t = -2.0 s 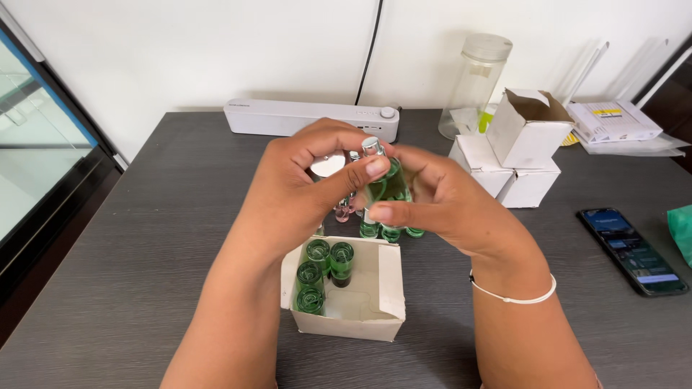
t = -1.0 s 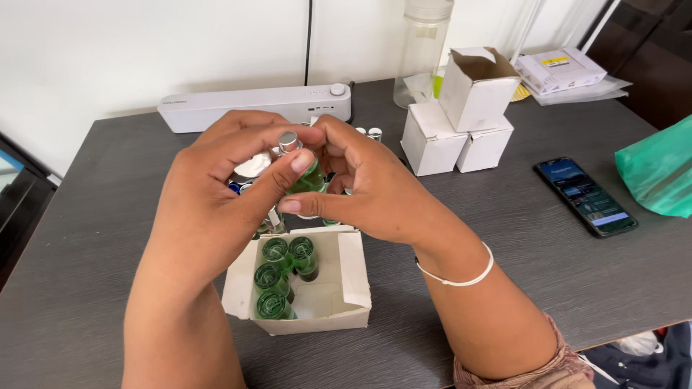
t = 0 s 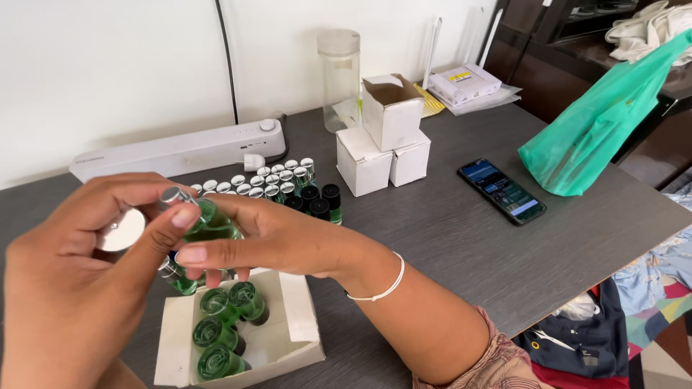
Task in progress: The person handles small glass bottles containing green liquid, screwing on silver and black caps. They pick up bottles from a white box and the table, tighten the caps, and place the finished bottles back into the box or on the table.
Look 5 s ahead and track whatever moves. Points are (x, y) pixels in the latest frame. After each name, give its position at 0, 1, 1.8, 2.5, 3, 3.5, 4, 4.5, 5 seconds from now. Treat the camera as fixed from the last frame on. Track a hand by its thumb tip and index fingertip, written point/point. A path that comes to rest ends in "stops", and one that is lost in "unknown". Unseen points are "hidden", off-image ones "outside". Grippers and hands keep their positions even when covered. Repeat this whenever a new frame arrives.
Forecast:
green glass bottle with silver sprayer: (208, 221) (194, 230) (211, 253) (206, 234) (208, 213) (199, 212) (206, 202) (216, 196) (211, 244)
silver bottle cap: (119, 230) (107, 242) (105, 260) (124, 239) (121, 223) (103, 219) (124, 219) (127, 218) (107, 240)
left hand: (184, 206)/(184, 196) (151, 211)/(170, 211) (154, 230)/(187, 222) (167, 207)/(182, 214) (172, 197)/(160, 151) (171, 195)/(172, 180) (181, 195)/(192, 174) (175, 187)/(184, 165) (158, 224)/(193, 202)
right hand: (187, 254)/(180, 247) (190, 253)/(186, 227) (224, 222)/(208, 256) (212, 243)/(184, 216) (196, 234)/(194, 196) (196, 244)/(176, 213) (206, 225)/(183, 187) (198, 216)/(219, 186) (236, 244)/(191, 219)

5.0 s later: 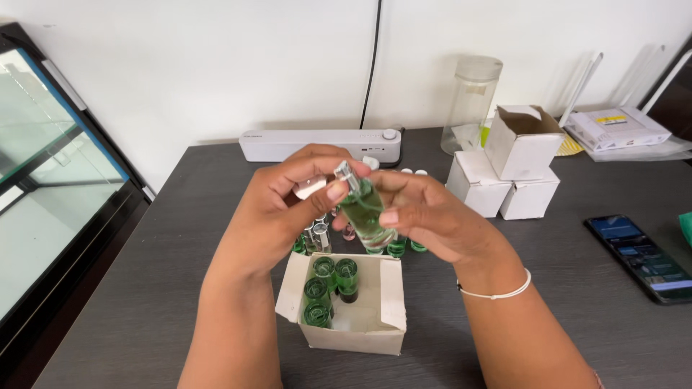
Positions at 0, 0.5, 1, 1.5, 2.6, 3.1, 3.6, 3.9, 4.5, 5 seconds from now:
green glass bottle with silver sprayer: (364, 213) (353, 202) (356, 175) (370, 184) (377, 183) (378, 182) (370, 198) (372, 197) (372, 187) (373, 186)
silver bottle cap: (310, 188) (301, 186) (302, 176) (318, 182) (323, 186) (321, 185) (312, 183) (316, 184) (322, 185) (317, 182)
left hand: (344, 186)/(366, 177) (337, 182)/(355, 169) (342, 163)/(348, 150) (354, 171)/(362, 159) (364, 172)/(369, 158) (362, 168)/(361, 165) (354, 173)/(361, 172) (359, 178)/(366, 169) (365, 176)/(371, 161) (360, 173)/(363, 159)
right hand: (381, 219)/(346, 192) (362, 218)/(339, 188) (353, 197)/(361, 149) (371, 195)/(361, 162) (371, 202)/(362, 156) (360, 194)/(361, 154) (379, 193)/(351, 185) (381, 203)/(353, 168) (360, 201)/(369, 182) (356, 205)/(360, 166)

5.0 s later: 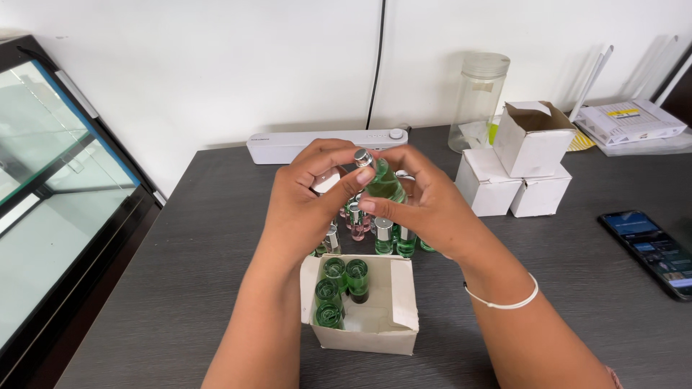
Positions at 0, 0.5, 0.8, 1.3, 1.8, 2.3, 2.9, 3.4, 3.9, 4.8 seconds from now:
green glass bottle with silver sprayer: (382, 184) (368, 189) (371, 184) (371, 188) (371, 186) (367, 181) (398, 242) (388, 260) stops
silver bottle cap: (325, 182) (309, 186) (312, 184) (316, 184) (322, 183) (316, 178) (338, 250) (332, 268) (335, 267) (340, 264)
left hand: (368, 171)/(371, 157) (349, 173)/(364, 158) (353, 171)/(366, 152) (360, 172)/(371, 158) (364, 170)/(372, 160) (352, 159)/(358, 148) (382, 249)/(381, 226) (363, 261)/(368, 252) (364, 256)/(367, 250) (375, 255)/(372, 247)
right hand: (364, 203)/(368, 165) (380, 202)/(360, 176) (376, 204)/(370, 179) (370, 213)/(380, 187) (362, 207)/(379, 185) (358, 201)/(373, 168) (410, 252)/(393, 227) (392, 275)/(385, 242) (391, 279)/(389, 246) (394, 276)/(396, 243)

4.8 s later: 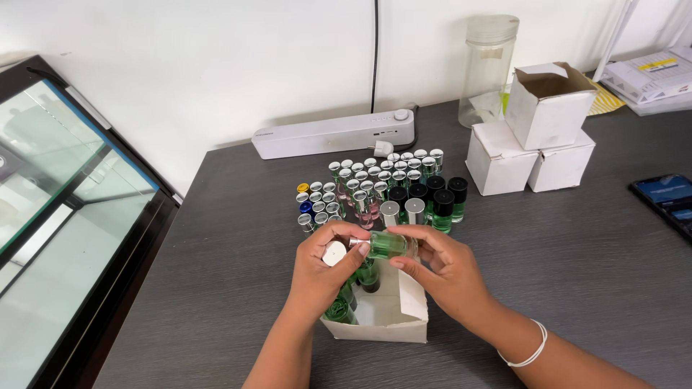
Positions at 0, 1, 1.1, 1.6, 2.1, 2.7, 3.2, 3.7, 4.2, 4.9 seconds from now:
green glass bottle with silver sprayer: (389, 245) (389, 244) (389, 244) (391, 244) (390, 238) (387, 245) (400, 249) (393, 277) (373, 283) (358, 289)
silver bottle cap: (334, 254) (335, 252) (336, 251) (335, 252) (331, 235) (353, 240) (359, 250) (354, 294) hidden hidden
left hand: (369, 243)/(366, 234) (368, 243)/(365, 231) (369, 243)/(364, 233) (369, 245)/(364, 235) (340, 233)/(349, 215) (349, 243)/(368, 226) (372, 273)/(371, 227) (390, 293)/(397, 256) (374, 301)/(381, 280) (365, 296)/(365, 277)
right hand: (392, 262)/(393, 229) (404, 250)/(395, 225) (401, 251)/(392, 226) (401, 256)/(394, 228) (401, 251)/(397, 227) (397, 264)/(397, 235) (402, 266)/(426, 221) (393, 303)/(417, 231) (420, 262)/(408, 224) (482, 224)/(464, 205)

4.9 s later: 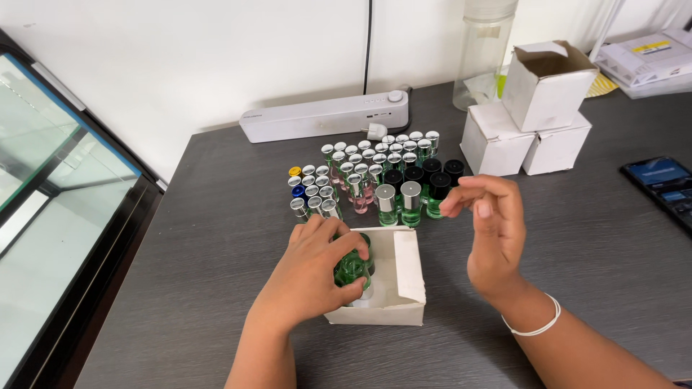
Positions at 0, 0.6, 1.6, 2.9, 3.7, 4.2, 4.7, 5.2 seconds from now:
green glass bottle with black sprayer: (436, 206) (436, 206) (442, 209) (400, 244) (379, 234) (384, 228) (392, 225) (387, 227)
black bottle cap: (439, 186) (439, 186) (441, 191) (367, 217) (352, 210) (360, 201) (365, 198) (359, 204)
left hand: (362, 280)/(361, 260) (371, 267)/(370, 260) (366, 253)/(368, 248) (379, 231)/(385, 204) (369, 217)/(357, 216) (346, 204)/(358, 183) (343, 208)/(356, 173) (352, 216)/(355, 171)
right hand: (485, 204)/(465, 185) (465, 179)/(456, 170) (434, 208)/(443, 194) (405, 258)/(391, 193) (377, 255)/(381, 206) (389, 249)/(391, 210) (392, 242)/(393, 203) (389, 246)/(387, 207)

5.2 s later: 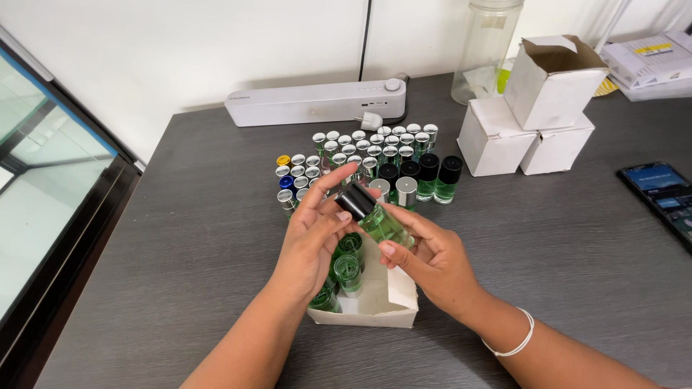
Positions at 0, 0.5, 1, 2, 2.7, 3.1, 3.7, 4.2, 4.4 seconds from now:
black bottle cap: (356, 201) (356, 197) (332, 193) (331, 213) (332, 219) (323, 220) (322, 217) (328, 215) (331, 215)
left hand: (349, 215)/(353, 165) (352, 210)/(349, 167) (322, 200)/(333, 170) (362, 203)/(368, 193) (367, 209)/(369, 196) (360, 207)/(359, 198) (355, 202)/(356, 193) (359, 198)/(364, 193) (362, 202)/(364, 194)
right hand: (386, 248)/(385, 205) (388, 243)/(386, 206) (388, 242)/(387, 201) (388, 249)/(387, 207) (378, 247)/(386, 198) (390, 236)/(386, 199) (378, 250)/(389, 212) (383, 246)/(395, 200) (397, 239)/(390, 202)

